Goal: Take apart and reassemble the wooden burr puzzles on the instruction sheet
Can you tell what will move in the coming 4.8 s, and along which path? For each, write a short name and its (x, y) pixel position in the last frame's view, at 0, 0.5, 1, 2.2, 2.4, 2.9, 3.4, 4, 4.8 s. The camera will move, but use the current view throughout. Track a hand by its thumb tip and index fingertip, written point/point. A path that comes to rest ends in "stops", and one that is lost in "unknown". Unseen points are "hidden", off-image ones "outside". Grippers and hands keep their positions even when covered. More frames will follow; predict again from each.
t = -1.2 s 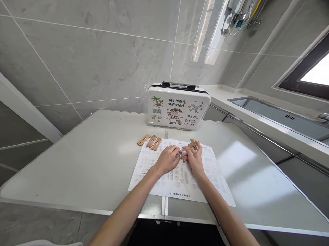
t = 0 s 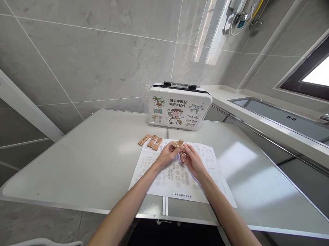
left hand: (184, 147)/(182, 146) (182, 147)/(183, 145) (182, 149)/(183, 144) (186, 153)/(181, 144) (186, 155)/(180, 144) (184, 156)/(177, 144) (178, 145)/(176, 144) (173, 143)/(171, 145) (171, 149)/(170, 148)
right hand: (186, 147)/(183, 148) (183, 149)/(180, 150) (180, 152)/(176, 154) (182, 149)/(181, 147) (184, 148)/(183, 145) (186, 147)/(185, 146) (184, 148)/(182, 147) (181, 149)/(178, 148) (182, 153)/(184, 155)

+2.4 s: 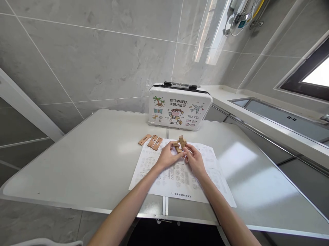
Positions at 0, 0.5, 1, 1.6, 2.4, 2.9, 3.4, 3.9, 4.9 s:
small wooden block burr puzzle: (180, 144) (181, 143) (180, 143) (175, 146) (174, 149) (175, 151) (176, 151) (175, 157) (158, 150)
left hand: (185, 155)/(180, 144) (184, 156)/(177, 144) (177, 145)/(176, 144) (173, 143)/(171, 145) (171, 149)/(169, 148) (173, 152)/(171, 147) (175, 155)/(176, 143) (178, 159)/(181, 150) (177, 154)/(182, 152)
right hand: (184, 148)/(183, 145) (186, 147)/(185, 146) (184, 148)/(182, 147) (180, 149)/(178, 148) (182, 153)/(184, 155) (181, 153)/(184, 157) (181, 154)/(184, 156) (177, 155)/(179, 157) (179, 155)/(177, 156)

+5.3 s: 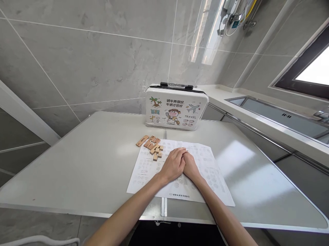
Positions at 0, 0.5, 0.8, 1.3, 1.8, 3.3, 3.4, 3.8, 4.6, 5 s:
left hand: (183, 158)/(189, 152) (182, 159)/(188, 152) (182, 159)/(187, 152) (182, 158)/(188, 152) (182, 158)/(187, 152) (182, 155)/(186, 151) (181, 155)/(186, 150) (181, 155)/(186, 150) (182, 154)/(182, 138) (149, 141)/(151, 133)
right hand: (180, 159)/(178, 161) (180, 158)/(179, 161) (180, 159)/(178, 161) (180, 159)/(179, 161) (180, 158)/(180, 161) (179, 156)/(178, 159) (179, 156)/(178, 159) (178, 156)/(177, 159) (181, 154)/(182, 157) (200, 165)/(207, 171)

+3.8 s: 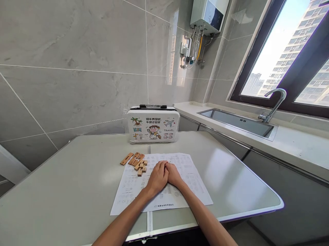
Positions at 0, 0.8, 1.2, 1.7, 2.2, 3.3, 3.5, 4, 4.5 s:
flat wooden piece with closed slot: (126, 159) (126, 159) hidden hidden hidden (138, 187) (149, 185) (146, 187) (146, 187)
flat notched wooden piece: (133, 159) (133, 159) (138, 157) (137, 156) (133, 158) (141, 192) (153, 190) stops
flat notched wooden piece: (138, 160) (138, 160) (141, 158) (140, 158) (134, 162) (141, 202) (153, 199) (153, 200) (152, 204)
left hand: (166, 168)/(170, 162) (166, 166)/(163, 152) (135, 160)/(136, 152) (134, 163)/(138, 160) (135, 164)/(133, 164) (140, 205)/(141, 186) (153, 203)/(152, 184) (143, 192)/(141, 190) (143, 192)/(141, 194)
right hand: (165, 170)/(164, 173) (166, 167)/(167, 170) (183, 175)/(189, 179) (189, 185)/(199, 193) (188, 188)/(195, 195) (188, 188)/(196, 195) (187, 187)/(195, 195) (161, 203)/(158, 196) (161, 198)/(159, 189)

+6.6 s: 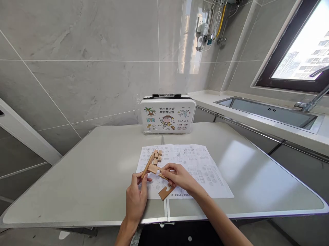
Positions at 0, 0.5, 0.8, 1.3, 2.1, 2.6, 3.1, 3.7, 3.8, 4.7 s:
flat wooden piece with closed slot: (148, 166) (151, 168) (153, 169) (156, 170) (155, 171) (161, 170) (161, 173) (163, 186) (163, 188) (151, 181)
flat notched wooden piece: (158, 172) (162, 175) (163, 176) (165, 177) (163, 177) (162, 176) (160, 179) (165, 184) (166, 187) (153, 189)
left hand: (147, 177)/(146, 177) (149, 178)/(149, 178) (151, 180)/(152, 179) (154, 181)/(154, 180) (153, 179)/(156, 173) (156, 182)/(160, 167) (158, 184)/(162, 171) (156, 184)/(159, 176) (157, 186)/(160, 182) (147, 177)/(152, 181)
right hand: (160, 172)/(162, 175) (162, 176)/(165, 179) (164, 177)/(166, 180) (166, 176)/(162, 178) (165, 178)/(167, 189) (164, 176)/(161, 181) (160, 177)/(160, 182) (166, 181)/(174, 193) (166, 182)/(172, 195) (173, 191)/(171, 188)

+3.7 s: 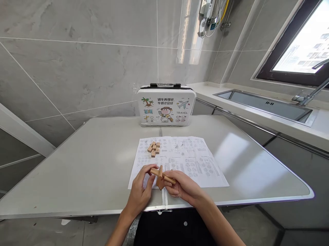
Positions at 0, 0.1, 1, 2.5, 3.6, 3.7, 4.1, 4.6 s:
flat wooden piece with closed slot: (160, 178) (160, 179) (148, 173) (146, 192) (144, 194) (144, 192) (178, 161) (203, 141)
flat notched wooden piece: (162, 176) (163, 178) (150, 180) (145, 185) (144, 192) (144, 191) (177, 161) (203, 141)
flat notched wooden piece: hidden hidden (166, 180) (146, 184) (141, 193) (142, 192) (177, 161) (202, 141)
left hand: (153, 175)/(156, 168) (154, 177)/(157, 174) (144, 169)/(149, 173) (144, 171)/(144, 184) (145, 173)/(150, 176) (145, 172)/(151, 176) (145, 170)/(149, 169) (144, 171)/(147, 170)
right hand: (164, 172)/(172, 183) (163, 173)/(169, 185) (170, 182)/(168, 178) (151, 188)/(148, 180) (148, 201)/(149, 192) (149, 197)/(151, 190) (184, 162)/(183, 162) (204, 140)/(206, 142)

